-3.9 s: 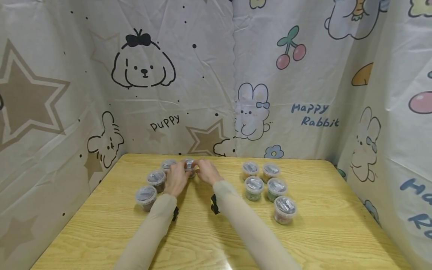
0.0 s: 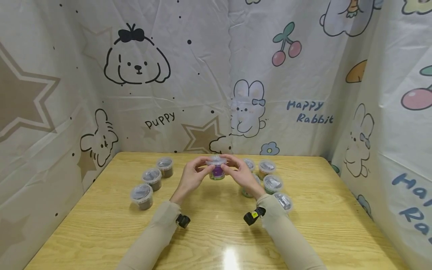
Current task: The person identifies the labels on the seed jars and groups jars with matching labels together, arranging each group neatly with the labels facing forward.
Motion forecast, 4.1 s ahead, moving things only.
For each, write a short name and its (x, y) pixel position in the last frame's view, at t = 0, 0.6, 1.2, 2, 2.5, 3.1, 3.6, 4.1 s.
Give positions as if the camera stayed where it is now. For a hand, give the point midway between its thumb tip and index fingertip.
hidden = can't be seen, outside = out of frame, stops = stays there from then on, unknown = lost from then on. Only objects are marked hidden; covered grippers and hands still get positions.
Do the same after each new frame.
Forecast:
clear seed jar with purple label: (217, 168) (217, 167) (218, 169) (218, 170) (218, 169) (219, 169) (221, 172) (225, 174)
left hand: (213, 162) (215, 161) (215, 162) (214, 164) (215, 163) (215, 165) (215, 167) (221, 170)
right hand: (221, 160) (222, 161) (224, 162) (224, 163) (224, 164) (224, 164) (227, 167) (231, 171)

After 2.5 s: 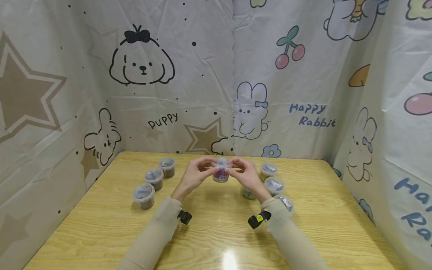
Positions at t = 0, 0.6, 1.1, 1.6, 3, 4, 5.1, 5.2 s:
clear seed jar with purple label: (221, 170) (221, 170) (223, 172) (228, 175) (243, 195) (255, 204) stops
left hand: (217, 164) (217, 166) (218, 168) (224, 171) (234, 194) (249, 205) stops
right hand: (227, 165) (226, 165) (229, 168) (234, 172) (247, 193) (261, 205) stops

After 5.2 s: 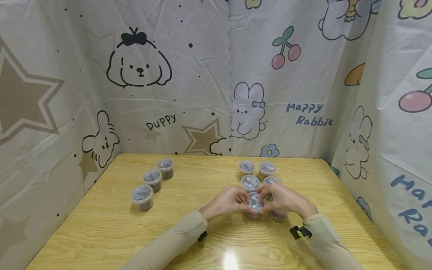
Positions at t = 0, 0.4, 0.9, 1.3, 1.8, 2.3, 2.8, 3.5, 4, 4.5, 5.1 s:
clear seed jar with teal label: (143, 197) (143, 197) (143, 197) (143, 197) (143, 197) (143, 197) (143, 197) (143, 197) (143, 197) (150, 197) (172, 189)
left hand: (249, 205) (249, 205) (244, 201) (231, 193) (207, 183) (185, 186) (163, 187) (145, 195) (143, 198) (147, 199) (169, 190)
right hand: (259, 207) (258, 207) (252, 197) (236, 188) (218, 186) (199, 189) (183, 192) (157, 193) (151, 197) (158, 195) (177, 186)

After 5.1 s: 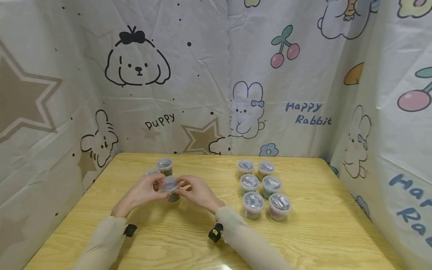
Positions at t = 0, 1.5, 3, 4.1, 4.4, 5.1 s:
clear seed jar with teal label: (171, 188) (201, 173) (204, 173) (204, 172) (204, 172) (206, 170)
left hand: (168, 190) (197, 168) (201, 169) stops
right hand: (176, 186) (207, 166) (209, 169) (209, 168) stops

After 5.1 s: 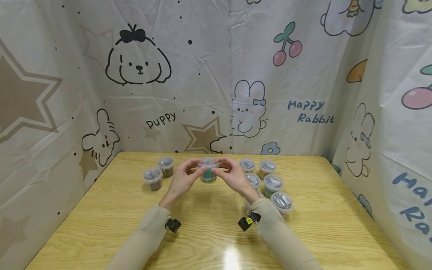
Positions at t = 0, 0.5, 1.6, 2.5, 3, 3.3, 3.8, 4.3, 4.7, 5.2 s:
clear seed jar with teal label: (208, 170) (211, 170) (214, 172) (215, 172) (219, 175) (222, 176) (227, 179) (228, 180) stops
left hand: (204, 165) (206, 163) (210, 164) (211, 168) (216, 173) (218, 176) (222, 181) (224, 182) stops
right hand: (213, 166) (218, 165) (220, 168) (219, 169) (224, 174) (226, 178) (230, 180) (231, 182) stops

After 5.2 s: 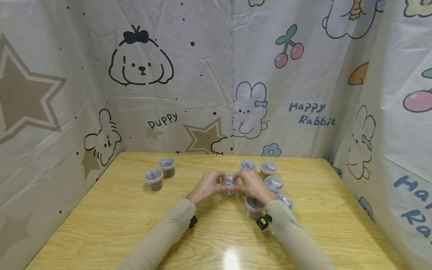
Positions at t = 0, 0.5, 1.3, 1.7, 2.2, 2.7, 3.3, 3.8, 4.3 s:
left hand: (227, 186) (226, 186) (212, 179) (195, 176) (178, 176) (164, 171) (157, 174) (155, 179) (158, 182)
right hand: (231, 185) (232, 185) (219, 177) (206, 179) (190, 180) (179, 178) (169, 179) (164, 181) (169, 180)

